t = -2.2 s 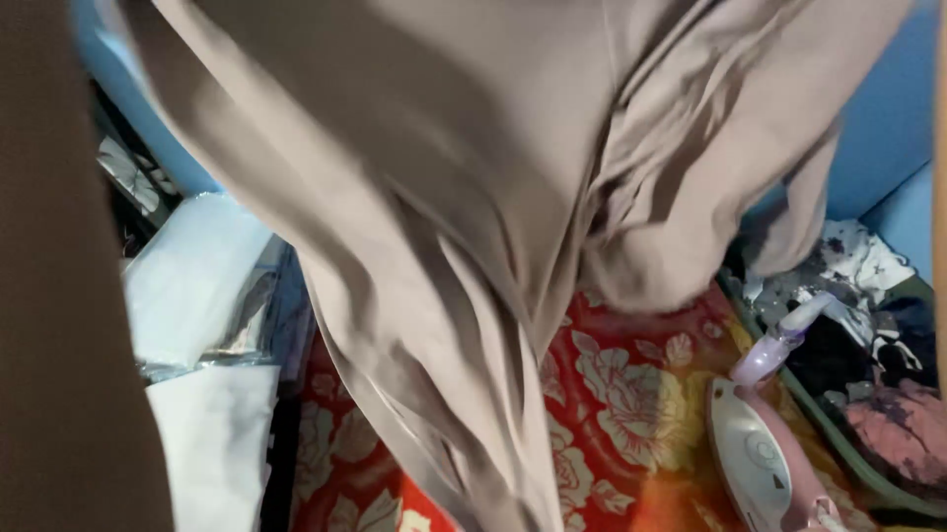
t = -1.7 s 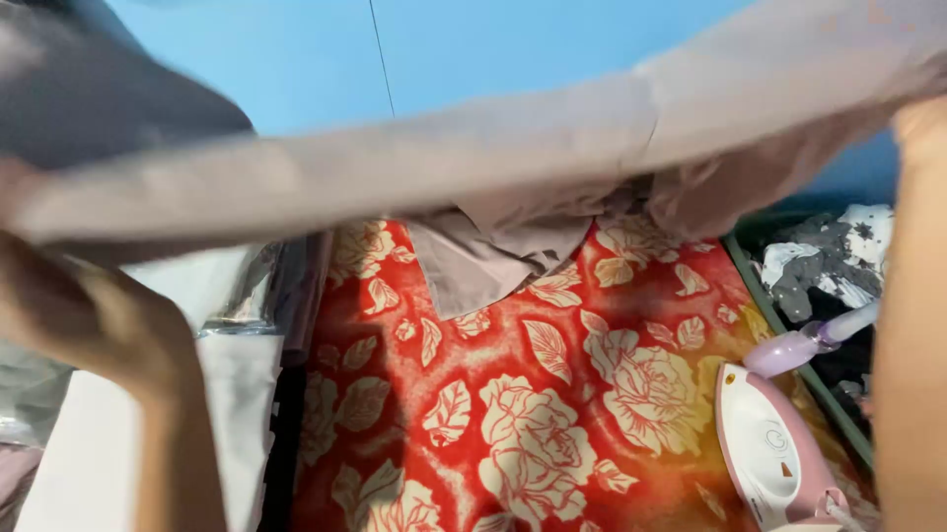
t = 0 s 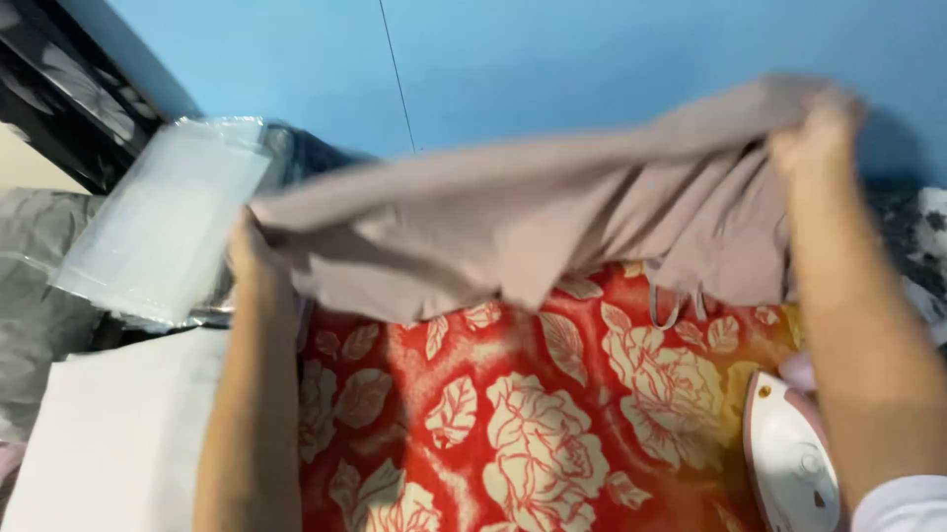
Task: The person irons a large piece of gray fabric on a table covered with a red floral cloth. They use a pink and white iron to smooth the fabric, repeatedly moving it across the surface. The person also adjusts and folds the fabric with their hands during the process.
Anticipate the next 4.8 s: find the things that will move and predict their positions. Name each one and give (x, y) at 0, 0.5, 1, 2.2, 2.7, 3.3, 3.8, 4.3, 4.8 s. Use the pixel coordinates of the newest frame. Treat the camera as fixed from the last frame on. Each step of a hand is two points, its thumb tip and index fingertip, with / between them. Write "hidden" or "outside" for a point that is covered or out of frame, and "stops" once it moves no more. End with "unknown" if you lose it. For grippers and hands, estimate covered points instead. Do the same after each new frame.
gray fabric garment: (547, 214) (580, 225) (610, 236) (599, 267) (604, 266) (600, 256) (590, 262) (598, 264) (570, 262)
purple spray bottle: (799, 369) (799, 369) (799, 369) (799, 369) (799, 369) (799, 369) (799, 369) (799, 369) (857, 347)

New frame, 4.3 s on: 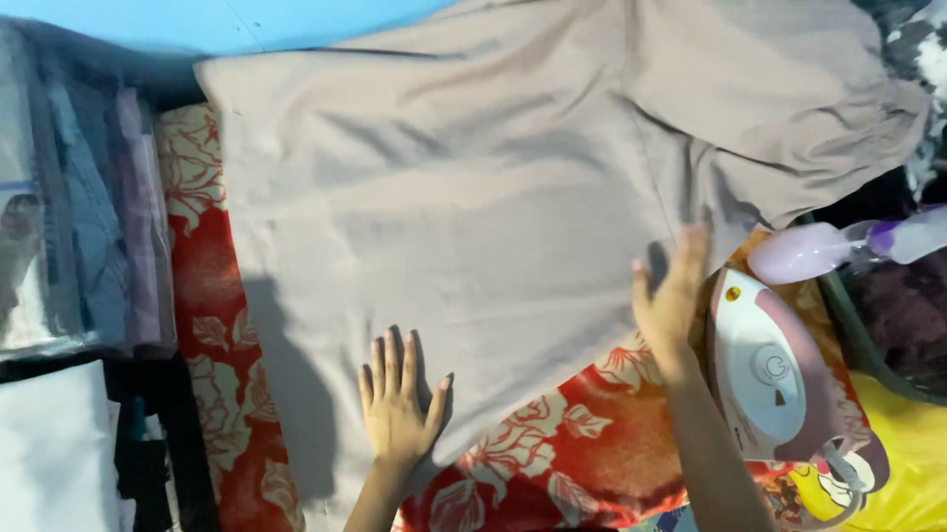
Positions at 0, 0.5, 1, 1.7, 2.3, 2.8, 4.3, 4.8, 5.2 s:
gray fabric garment: (533, 199) (492, 191) stops
pink and white iron: (777, 372) (777, 372) (777, 372) (777, 372) (777, 372) (777, 372) (291, 449) (261, 411) (276, 411)
purple spray bottle: (843, 247) (811, 249) (489, 464) outside (852, 439) (862, 303) (716, 369) stops
left hand: (444, 379)/(408, 334) (323, 480)/(260, 460) (250, 505)/(225, 476) outside/(196, 501) (421, 418)/(395, 381) (498, 393)/(476, 347) (263, 464)/(229, 433) (254, 470)/(205, 445) (196, 503)/(159, 476)
right hand: (651, 262)/(699, 238) (849, 215)/(886, 215) (467, 440)/(457, 410) outside (916, 413)/(928, 422) (848, 281)/(922, 273) (238, 427)/(239, 384) (215, 394)/(226, 378) (230, 398)/(244, 384)

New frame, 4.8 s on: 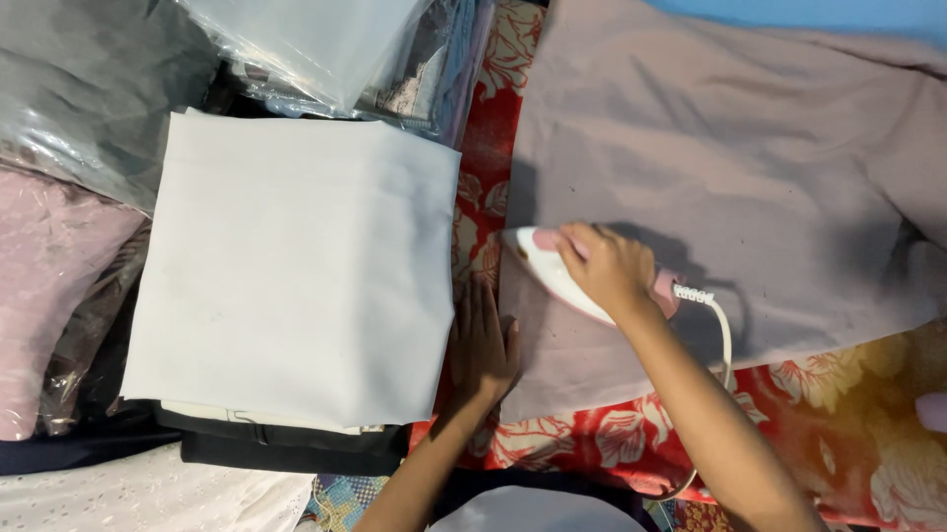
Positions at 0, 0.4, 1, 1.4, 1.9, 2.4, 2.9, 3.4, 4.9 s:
pink and white iron: (589, 276) (597, 282) (614, 327) (624, 332) (644, 317) (621, 325) (605, 291) (582, 290) (640, 326)
left hand: (514, 325)/(488, 287) (498, 322)/(479, 288) (507, 299)/(515, 273) (515, 307)/(519, 281) (513, 309)/(516, 281) (485, 309)/(510, 283) (477, 302)/(491, 273) (476, 314)/(484, 273) (524, 319)/(528, 310)
right hand: (556, 247)/(563, 240) (566, 255)/(572, 251) (581, 323)/(600, 334) (596, 332)/(609, 343) (620, 293)/(633, 306) (589, 314)/(606, 325) (569, 272)/(586, 283) (545, 265)/(561, 276) (607, 311)/(621, 326)

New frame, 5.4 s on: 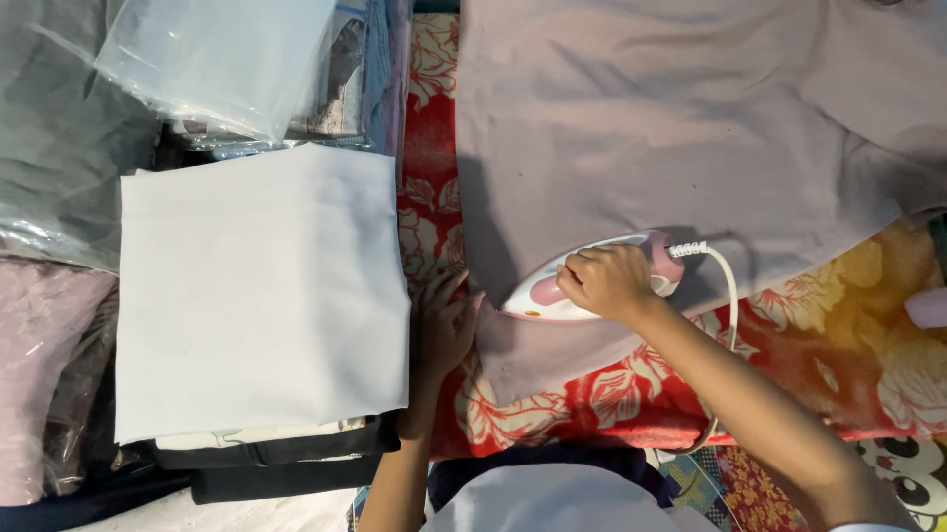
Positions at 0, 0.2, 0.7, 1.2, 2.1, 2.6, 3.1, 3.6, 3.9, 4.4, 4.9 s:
gray fabric garment: (703, 140) (703, 140) (703, 140) (703, 140) (703, 140) (703, 140) (740, 150) (728, 157) (727, 156) (718, 156) (740, 159)
pink and white iron: (595, 278) (588, 309) (557, 287) (551, 293) (538, 342) (775, 267) (835, 312) (808, 325) (790, 318) (753, 314) (727, 316)
left hand: (479, 299)/(483, 294) (477, 297)/(483, 293) (476, 300)/(481, 291) (473, 300)/(481, 289) (469, 298)/(477, 294) (507, 329)/(466, 307) (473, 307)/(472, 326) (472, 265)/(466, 279) (469, 247)/(469, 260) (472, 247)/(469, 255) (607, 318)/(597, 289)
right hand: (561, 274)/(580, 284) (557, 308)/(579, 317) (520, 263)/(540, 226) (530, 252)/(539, 230) (519, 308)/(524, 275) (795, 241)/(773, 196) (840, 274)/(850, 253) (791, 317)/(791, 290) (767, 319)/(762, 292) (727, 323)/(719, 299) (698, 330)/(686, 302)

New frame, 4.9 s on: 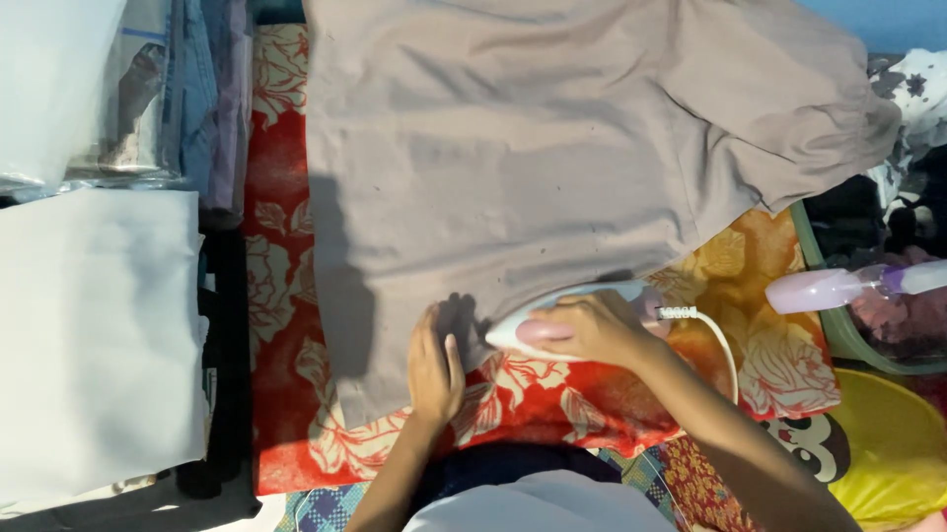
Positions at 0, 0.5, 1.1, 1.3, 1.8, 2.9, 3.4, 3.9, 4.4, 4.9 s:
gray fabric garment: (562, 163) (562, 163) (559, 173) (567, 170) (567, 165) (526, 172) stops
pink and white iron: (580, 322) (619, 321) (640, 384) (640, 384) (640, 384) (589, 271) (539, 292) (504, 283) (471, 305) (586, 266)
left hand: (446, 337)/(435, 307) (503, 373)/(473, 313) (462, 362)/(471, 329) (424, 378)/(418, 338) (371, 422)/(368, 380) (383, 327)/(343, 292) (362, 326)/(328, 296) (354, 326)/(325, 298) (342, 328)/(323, 299) (345, 327)/(323, 299)
right hand: (537, 343)/(526, 314) (590, 305)/(591, 278) (666, 281)/(665, 259) (677, 264)/(663, 255) (625, 352)/(651, 357) (559, 247)/(579, 253) (502, 287)/(517, 289) (460, 271)/(476, 276) (420, 306)/(440, 307) (558, 239)/(572, 252)

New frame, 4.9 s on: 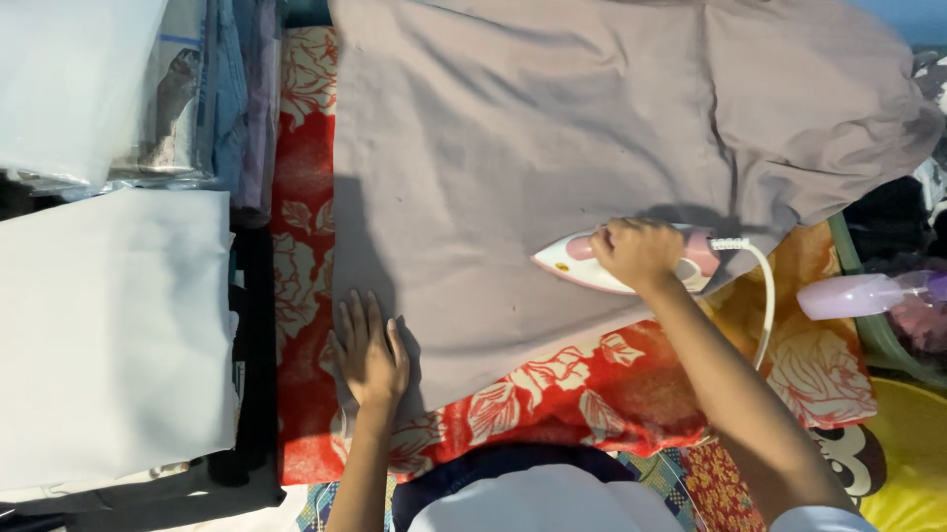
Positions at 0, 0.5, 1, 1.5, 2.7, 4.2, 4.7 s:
pink and white iron: (630, 259) (621, 264) (589, 286) (566, 276) (627, 263) (466, 302) (478, 299)
left hand: (392, 323)/(370, 296) (381, 310)/(332, 311) (359, 299)/(327, 297) (337, 307)/(322, 295) (335, 305)/(318, 295) (333, 310)/(315, 290) (337, 314)/(322, 296)
right hand: (602, 232)/(617, 245) (591, 242)/(608, 253) (548, 281)/(568, 286) (523, 261)/(544, 269) (598, 239)/(613, 253) (407, 317)/(426, 314) (414, 308)/(437, 305)

